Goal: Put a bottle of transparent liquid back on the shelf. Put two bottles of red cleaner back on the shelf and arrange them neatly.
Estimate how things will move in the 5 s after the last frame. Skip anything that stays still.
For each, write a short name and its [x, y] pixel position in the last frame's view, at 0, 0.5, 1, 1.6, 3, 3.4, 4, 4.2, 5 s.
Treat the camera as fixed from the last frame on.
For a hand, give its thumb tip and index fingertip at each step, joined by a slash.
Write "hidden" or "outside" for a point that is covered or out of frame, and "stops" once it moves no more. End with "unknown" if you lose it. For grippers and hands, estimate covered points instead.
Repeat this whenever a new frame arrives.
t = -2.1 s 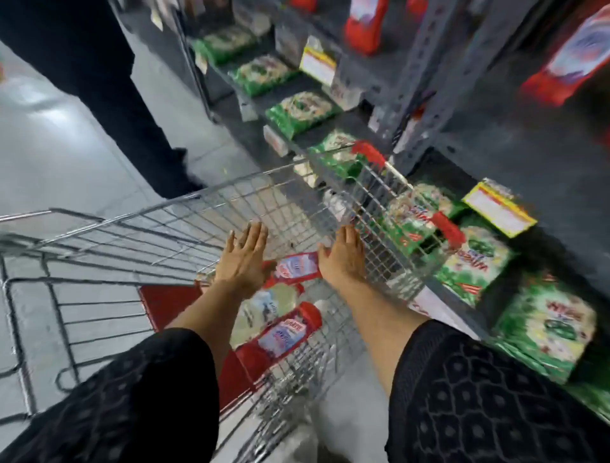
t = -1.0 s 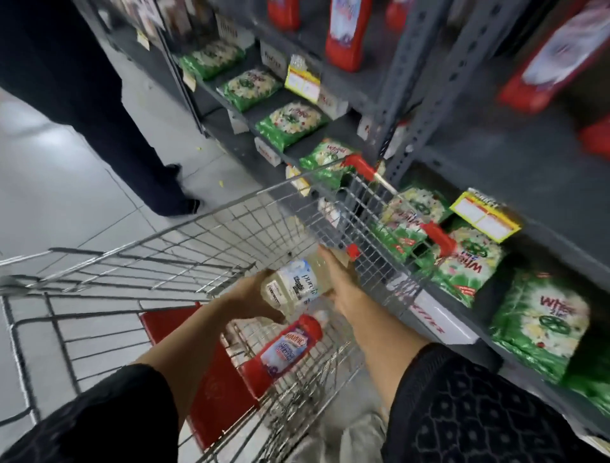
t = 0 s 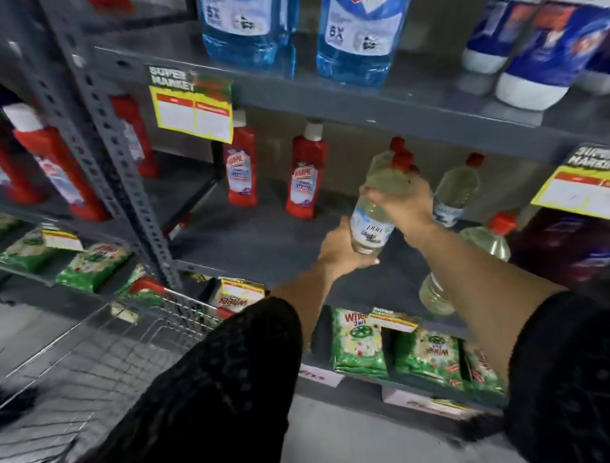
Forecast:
clear liquid bottle with red cap: [379, 208] [390, 216] [396, 222] stops
red Harpic cleaner bottle: hidden hidden hidden [93, 451] [154, 283] [212, 205] [225, 186] [223, 187] hidden
left hand: [380, 263]/[356, 230] [366, 252]/[354, 228] [142, 358]/[155, 344] outside [165, 267]/[145, 252] [219, 193]/[203, 173] [231, 183]/[223, 175] [202, 216]/[202, 209] outside
right hand: [359, 185]/[380, 181] [385, 202]/[420, 176] [231, 292]/[245, 260] [143, 430]/[139, 403] [173, 336]/[189, 311] [215, 249]/[234, 232] [219, 226]/[239, 209] [222, 228]/[256, 203] unknown

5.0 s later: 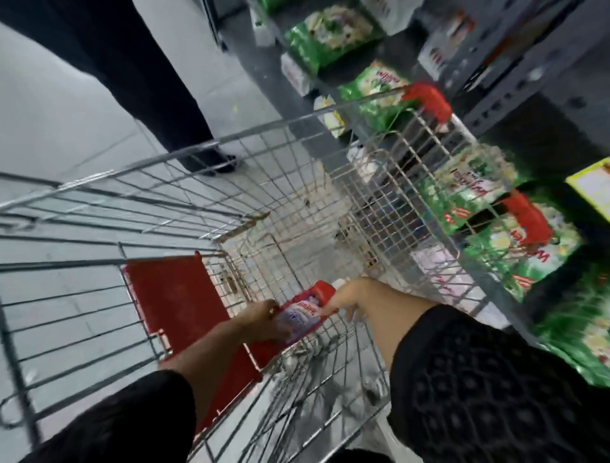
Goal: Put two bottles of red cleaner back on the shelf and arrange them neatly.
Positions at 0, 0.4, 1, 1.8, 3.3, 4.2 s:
red Harpic cleaner bottle: [300, 315] [303, 301] [519, 218] hidden outside outside
left hand: [290, 337]/[276, 316] [294, 337]/[282, 304] [445, 288]/[437, 204] outside outside outside

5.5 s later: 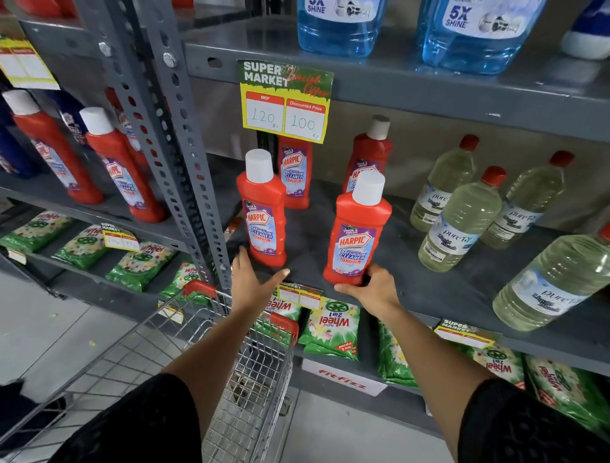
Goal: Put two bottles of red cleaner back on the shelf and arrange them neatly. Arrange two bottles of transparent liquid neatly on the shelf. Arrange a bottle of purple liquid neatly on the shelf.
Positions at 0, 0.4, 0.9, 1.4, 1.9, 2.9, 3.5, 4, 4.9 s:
clear liquid bottle with red cap: [459, 221] [459, 221] [459, 221] [459, 220] [455, 245] [452, 248] stops
clear liquid bottle with red cap: [553, 282] [553, 282] [553, 282] [552, 274] [554, 263] [560, 273] stops
left hand: [287, 271]/[241, 247] [295, 284]/[284, 265] [426, 292]/[418, 278] [461, 270]/[436, 244] [457, 294]/[428, 266] [453, 300]/[423, 268] [453, 301]/[420, 268] [452, 300]/[421, 268] [489, 324]/[485, 318]
right hand: [335, 287]/[351, 269] [350, 294]/[364, 267] [501, 305]/[508, 300] [506, 309]/[549, 291] [507, 296]/[555, 285] [515, 316]/[551, 297] [517, 318]/[556, 300] [521, 326]/[556, 295] outside

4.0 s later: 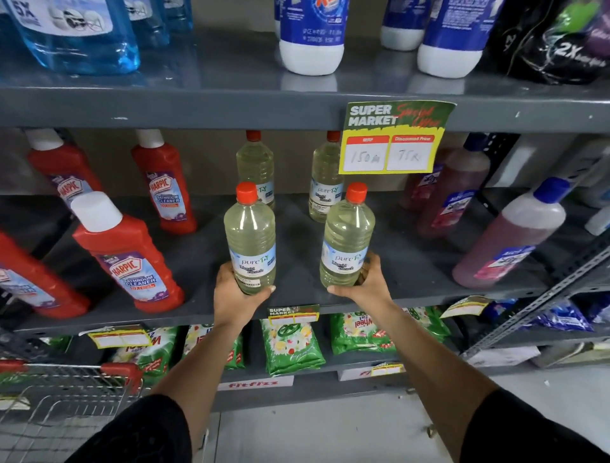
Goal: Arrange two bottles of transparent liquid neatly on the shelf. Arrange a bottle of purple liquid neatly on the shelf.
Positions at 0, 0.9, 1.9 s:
left hand: [272, 288]/[241, 266] [305, 300]/[301, 296] [324, 299]/[311, 297]
right hand: [328, 293]/[355, 255] [439, 294]/[448, 289] [454, 263]/[502, 250]

